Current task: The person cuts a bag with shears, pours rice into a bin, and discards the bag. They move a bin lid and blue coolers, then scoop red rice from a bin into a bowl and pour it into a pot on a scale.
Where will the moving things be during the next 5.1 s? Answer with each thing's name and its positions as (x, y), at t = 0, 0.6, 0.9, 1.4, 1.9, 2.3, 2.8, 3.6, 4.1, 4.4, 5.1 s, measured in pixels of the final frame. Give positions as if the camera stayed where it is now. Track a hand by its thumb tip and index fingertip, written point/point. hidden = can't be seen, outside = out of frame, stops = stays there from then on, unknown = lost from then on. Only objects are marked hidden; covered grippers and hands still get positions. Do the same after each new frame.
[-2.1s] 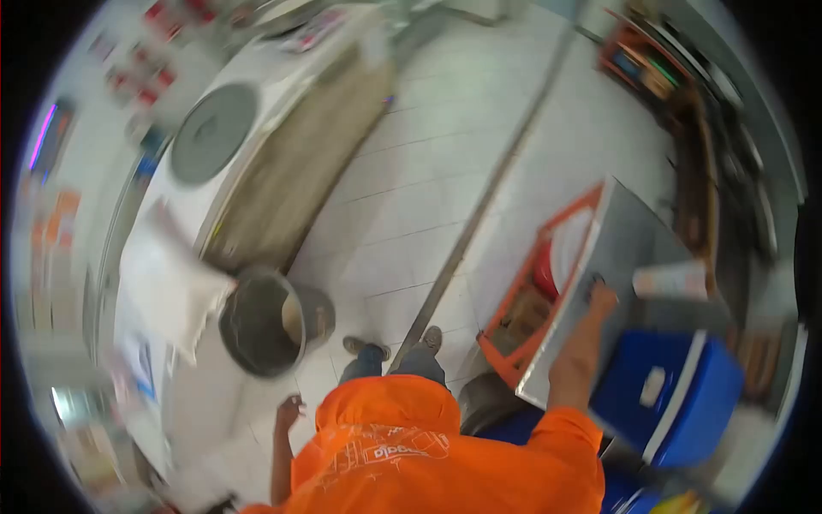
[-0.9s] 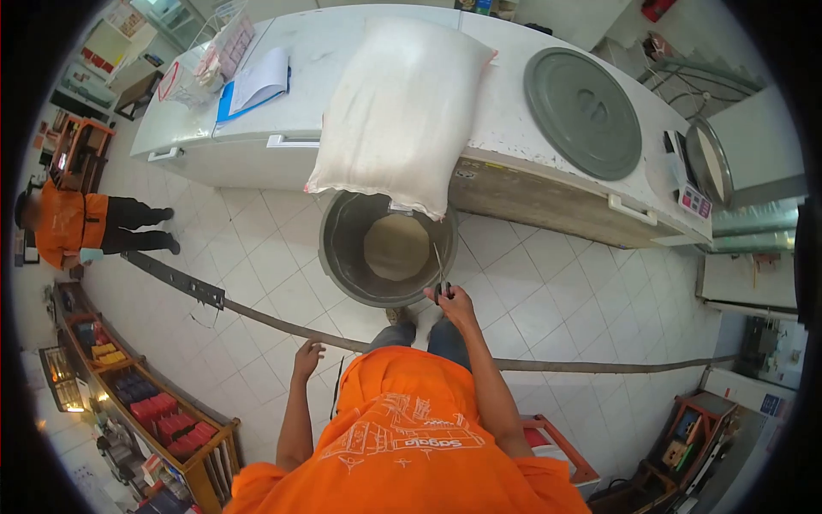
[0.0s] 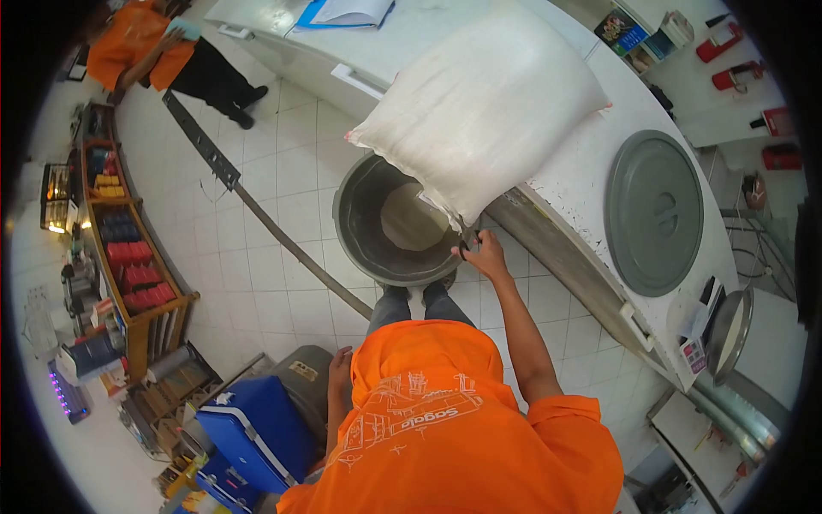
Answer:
black-handled scissors: (465, 236) (454, 216) (449, 210) (436, 201) (442, 219) (429, 198) (432, 199) (418, 190) (424, 198) (418, 186) (415, 183)
left hand: (348, 353)/(351, 348) (357, 356)/(359, 351) (353, 351)/(356, 346) (341, 349)/(345, 345) (336, 354)/(341, 352) (338, 347)/(342, 344) (339, 342)/(343, 337) (330, 342)/(334, 338) (327, 339)/(331, 335) (334, 351)/(337, 347) (327, 339)/(331, 334)
right hand: (454, 253)/(478, 243) (444, 228)/(471, 227) (438, 224)/(466, 219) (423, 213)/(453, 218) (427, 231)/(455, 232) (417, 211)/(447, 212) (419, 212)/(447, 215) (404, 200)/(435, 203) (407, 211)/(436, 212) (402, 196)/(433, 202) (401, 195)/(430, 202)

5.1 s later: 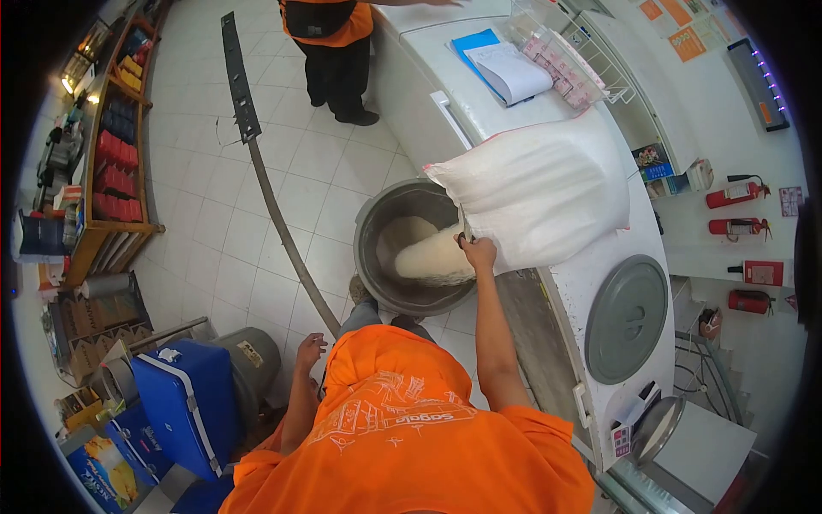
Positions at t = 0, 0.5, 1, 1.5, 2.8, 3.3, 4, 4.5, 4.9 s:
black-handled scissors: (465, 231) (465, 231) (466, 239) (432, 267) (581, 266) stops
white woven rice sack with plastic liner: (537, 190) (537, 190) (537, 190) (537, 190) (552, 186) (521, 201) (515, 207) (518, 205) (513, 214)
left hand: (319, 338)/(322, 335) (317, 346)/(320, 343) (315, 338)/(318, 335) (313, 334)/(315, 332) (463, 179)/(467, 172) (450, 170)/(460, 167) (429, 176)/(440, 174) (417, 184)/(428, 182) (412, 185)/(413, 188)
right hand: (455, 237)/(473, 252) (455, 235)/(475, 245) (456, 242)/(471, 255) (423, 270)/(438, 282) (509, 270)/(515, 269) (499, 259)/(500, 262) (485, 275)/(483, 280) (467, 273)/(465, 276) (464, 272)/(467, 275)

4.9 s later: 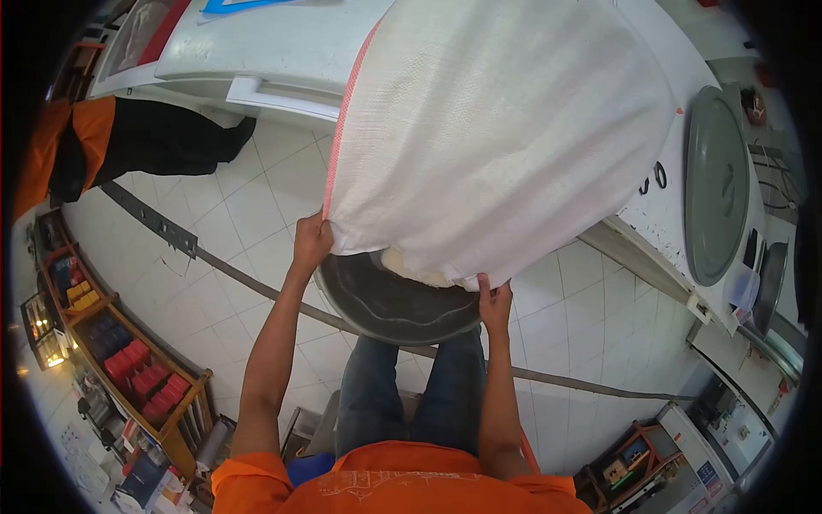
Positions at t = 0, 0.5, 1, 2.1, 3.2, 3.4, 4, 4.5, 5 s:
white woven rice sack with plastic liner: (495, 139) (489, 138) (485, 133) (490, 118) (529, 71) (521, 77) (532, 79) (550, 75) (548, 75)
left hand: (322, 223)/(329, 223) (327, 212)/(331, 212) (326, 200)/(331, 199) (333, 199)/(330, 203) (353, 13)/(360, 11) outside outside outside outside
right hand: (483, 276)/(488, 270) (486, 264)/(493, 255) (490, 252)/(497, 241) (492, 237)/(501, 232) (708, 166)/(688, 160) (679, 100)/(668, 102) (670, 101)/(662, 101) (686, 110)/(679, 112) (693, 117)/(688, 117)

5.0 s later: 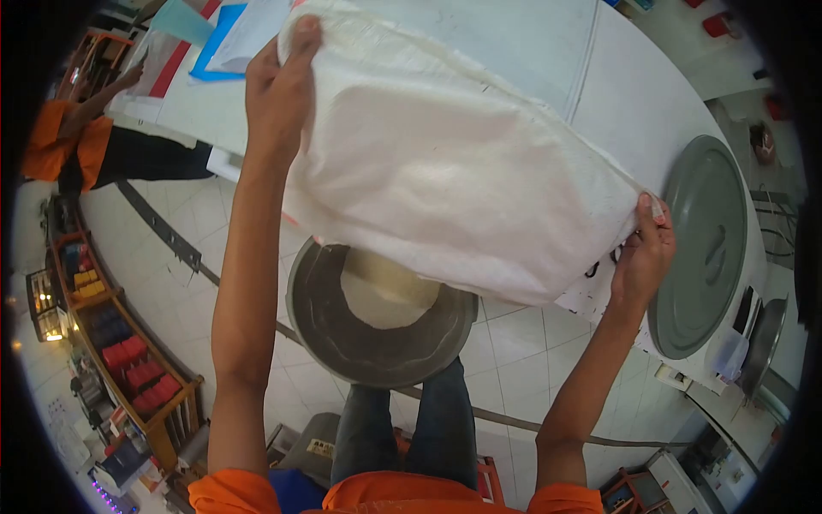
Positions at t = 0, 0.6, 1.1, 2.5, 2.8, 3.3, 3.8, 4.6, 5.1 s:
white woven rice sack with plastic liner: (456, 167) (429, 189) (417, 189) (376, 250) (366, 256) (372, 268) (403, 315) (462, 337) (433, 370)
left hand: (314, 24)/(325, 31) (267, 60)/(297, 52) (213, 122)/(238, 92) (159, 236)/(192, 183) (159, 235)/(187, 191) (184, 216)/(227, 183) (290, 317)/(323, 302) (382, 339)/(404, 341) (382, 338)/(398, 336)
right hand: (648, 196)/(643, 195) (647, 206)/(644, 206) (659, 230)/(653, 222) (653, 340)/(649, 322) (647, 351)/(646, 329) (624, 336)/(624, 320) (386, 377)/(433, 297) (469, 428)/(506, 389) (467, 436)/(469, 413)

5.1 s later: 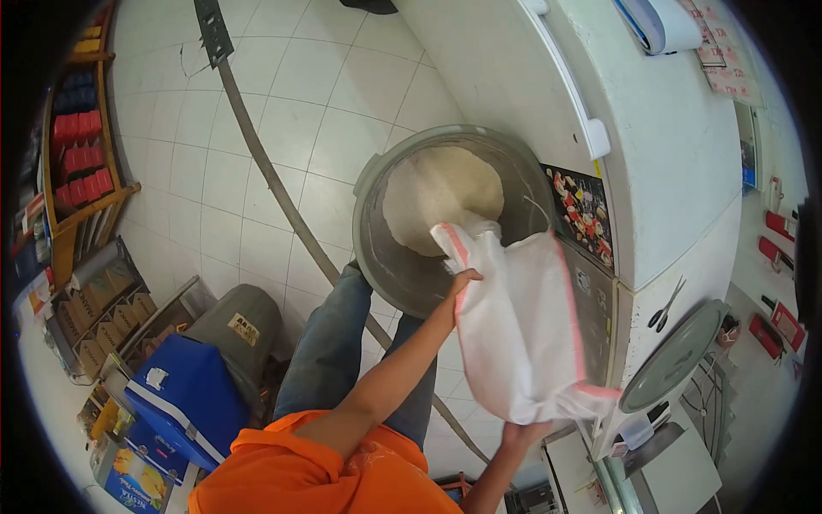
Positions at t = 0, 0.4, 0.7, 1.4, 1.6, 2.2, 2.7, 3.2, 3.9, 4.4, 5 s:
white woven rice sack with plastic liner: (520, 328) (478, 320) (457, 322) (438, 303) (439, 304) (437, 301) (417, 306) (425, 294) (420, 303) (420, 304) (435, 314)
left hand: (485, 273)/(495, 279) (450, 288)/(452, 287) (440, 313)/(438, 303) (426, 329)/(417, 299) (423, 330)/(414, 296) (413, 305)/(413, 281) (403, 311)/(406, 296) (399, 317)/(402, 314) (417, 239)/(391, 233) (423, 189)/(414, 190) (441, 243)/(429, 234)
right hand: (554, 399)/(549, 380) (525, 384)/(533, 378) (507, 265)/(502, 253) (461, 231)/(467, 236) (478, 208)/(486, 211) (489, 204)/(473, 214) (425, 224)/(429, 232) (460, 197)/(458, 202) (426, 261)/(437, 239) (436, 286)/(450, 263) (453, 282)/(457, 264)

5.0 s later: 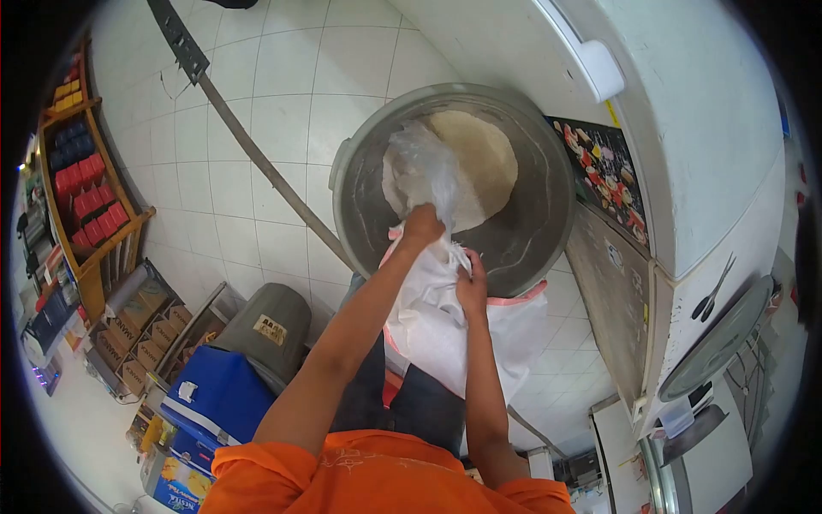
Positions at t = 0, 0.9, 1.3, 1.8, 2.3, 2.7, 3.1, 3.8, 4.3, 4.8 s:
white woven rice sack with plastic liner: (443, 308) (436, 310) (432, 298) (437, 291) (444, 273) (475, 265) (465, 271) (461, 255) (460, 231) (484, 223)
left hand: (444, 225)/(430, 216) (454, 246)/(430, 221) (428, 176)/(427, 176) (452, 235)/(457, 226) (428, 167)/(423, 133) (442, 121)/(444, 111) (468, 211)/(469, 197) (386, 222)/(392, 221) (403, 286)/(402, 284) (385, 252)/(396, 254)
right hand: (459, 270)/(462, 249) (449, 256)/(449, 240) (448, 280)/(454, 265) (455, 245)/(487, 222) (506, 214)/(508, 202) (577, 223)/(577, 203) (516, 243)/(525, 224) (487, 305)/(487, 288) (494, 263)/(520, 227) (445, 258)/(436, 251)

